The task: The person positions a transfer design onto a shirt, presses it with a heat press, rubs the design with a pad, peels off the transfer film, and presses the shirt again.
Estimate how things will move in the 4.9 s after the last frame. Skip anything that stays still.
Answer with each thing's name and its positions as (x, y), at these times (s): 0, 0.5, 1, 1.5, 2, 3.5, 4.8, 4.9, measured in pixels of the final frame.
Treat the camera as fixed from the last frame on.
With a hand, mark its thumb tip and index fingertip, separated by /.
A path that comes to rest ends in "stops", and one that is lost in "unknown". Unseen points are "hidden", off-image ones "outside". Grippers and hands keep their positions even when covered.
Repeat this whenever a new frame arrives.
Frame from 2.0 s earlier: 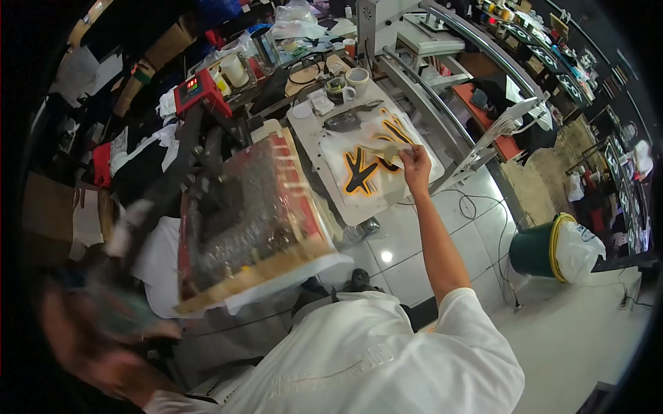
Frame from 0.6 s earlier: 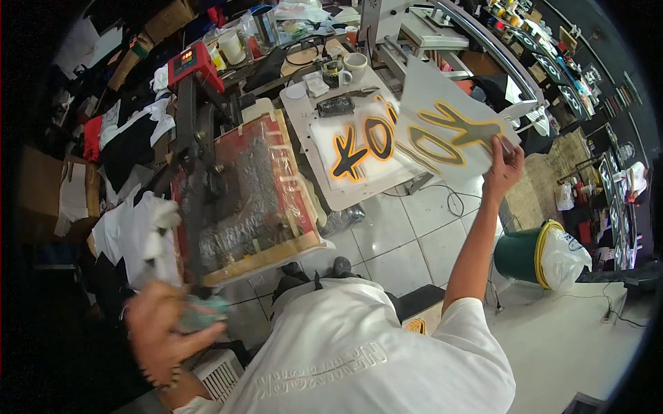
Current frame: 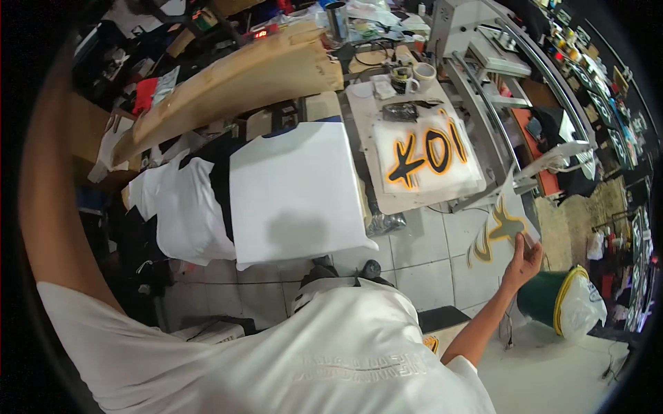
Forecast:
clear transfer film with black and orange KOI lettering: (499, 226) (476, 175) (319, 200) (297, 190) (293, 182) (288, 184) (293, 183) (285, 186)
heat press upper platen with taped brown cover: (258, 143) (217, 99) stops
right hand: (520, 235)/(525, 233) (449, 193)/(449, 178) (273, 241)/(264, 233) (289, 216)/(289, 185) (280, 207)/(286, 173) (284, 200)/(285, 170) (274, 185)/(280, 156) (273, 186)/(278, 156)

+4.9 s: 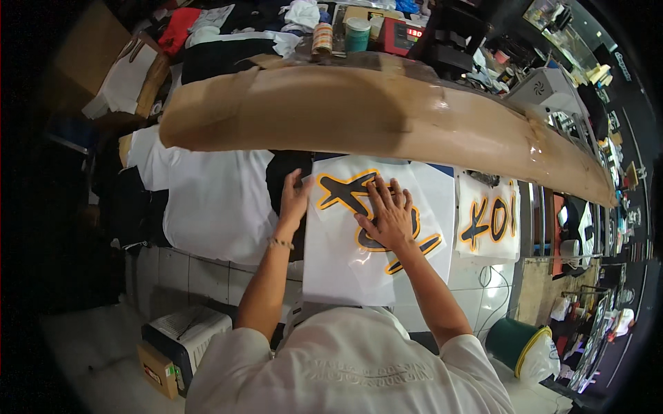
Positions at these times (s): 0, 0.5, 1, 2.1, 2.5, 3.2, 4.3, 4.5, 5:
left hand: (319, 177)/(313, 169) (310, 168)/(308, 161) (313, 168)/(310, 159) (317, 173)/(314, 170) (318, 174)/(315, 170) (322, 163)/(321, 160) (359, 160)/(373, 163) stops
right hand: (363, 213)/(377, 182) (357, 219)/(366, 187) (351, 221)/(358, 187) (348, 219)/(357, 186) stops

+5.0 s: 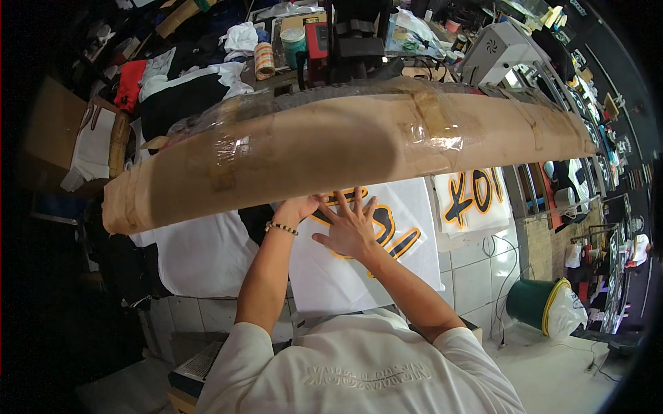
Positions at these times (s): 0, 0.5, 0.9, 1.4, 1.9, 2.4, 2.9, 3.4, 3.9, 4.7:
left hand: (316, 167)/(332, 172) (314, 165)/(331, 172) (316, 166)/(333, 172) (318, 168)/(335, 172) (317, 165)/(333, 171) (315, 165)/(324, 167) (314, 174)/(319, 175) (319, 173)/(322, 173) (315, 174)/(320, 176) (317, 169)/(324, 181)

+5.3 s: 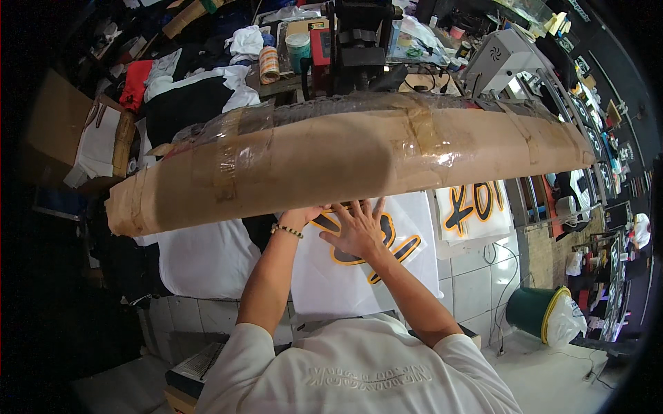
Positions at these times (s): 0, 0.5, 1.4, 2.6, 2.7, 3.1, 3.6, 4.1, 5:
left hand: (320, 172)/(329, 179) (321, 177)/(326, 182) (322, 169)/(335, 180) (334, 191)/(337, 181) (333, 191)/(337, 181) (324, 164)/(339, 177) (317, 159)/(340, 177) (279, 187)/(279, 187) (278, 195)/(276, 188)
right hand: (324, 233)/(334, 198) (325, 233)/(334, 196) (324, 232)/(333, 197) (324, 231)/(334, 195) (324, 231)/(334, 195) (323, 231)/(333, 195) (323, 232)/(333, 195) (328, 232)/(339, 195) (324, 236)/(314, 200)

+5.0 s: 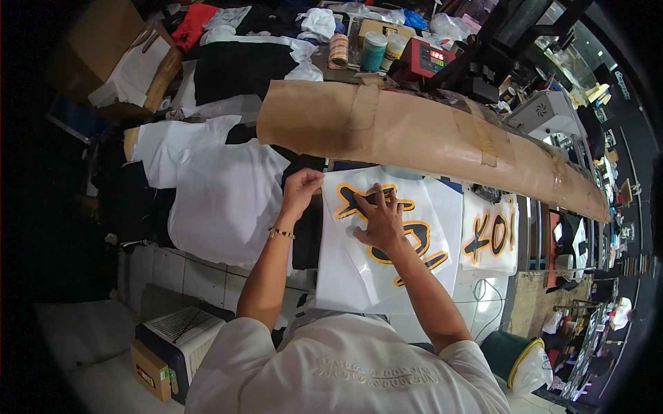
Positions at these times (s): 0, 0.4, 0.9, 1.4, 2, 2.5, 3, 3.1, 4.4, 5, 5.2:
left hand: (323, 178)/(322, 170) (331, 188)/(324, 175) (329, 189)/(321, 184) (329, 187)/(318, 184) (328, 186)/(318, 182) (328, 184)/(321, 177) (322, 181)/(320, 173) (325, 183)/(321, 174) (326, 183)/(321, 178) (367, 171)/(370, 177) (374, 171)/(384, 182)

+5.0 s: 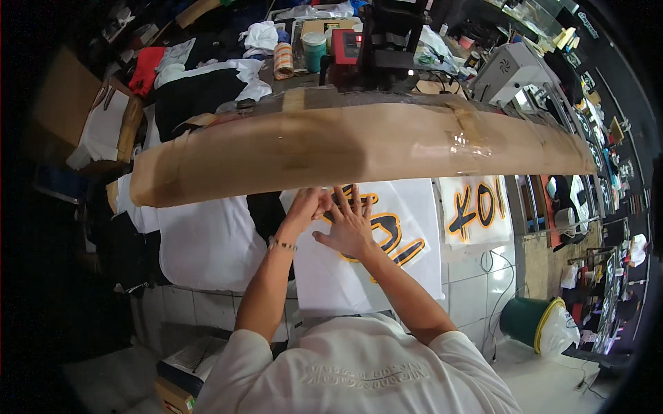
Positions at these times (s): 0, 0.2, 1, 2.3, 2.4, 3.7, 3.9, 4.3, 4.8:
left hand: (320, 175)/(326, 179) (332, 172)/(345, 180) (327, 192)/(329, 187) (348, 212)/(338, 188) (348, 212)/(338, 188) (330, 170)/(340, 177) (328, 169)/(341, 177) (335, 175)/(345, 180) (298, 204)/(286, 192)
right hand: (315, 234)/(326, 193) (314, 234)/(325, 194) (315, 234)/(326, 193) (370, 215)/(368, 195) (369, 214)/(367, 195) (351, 219)/(351, 186) stops

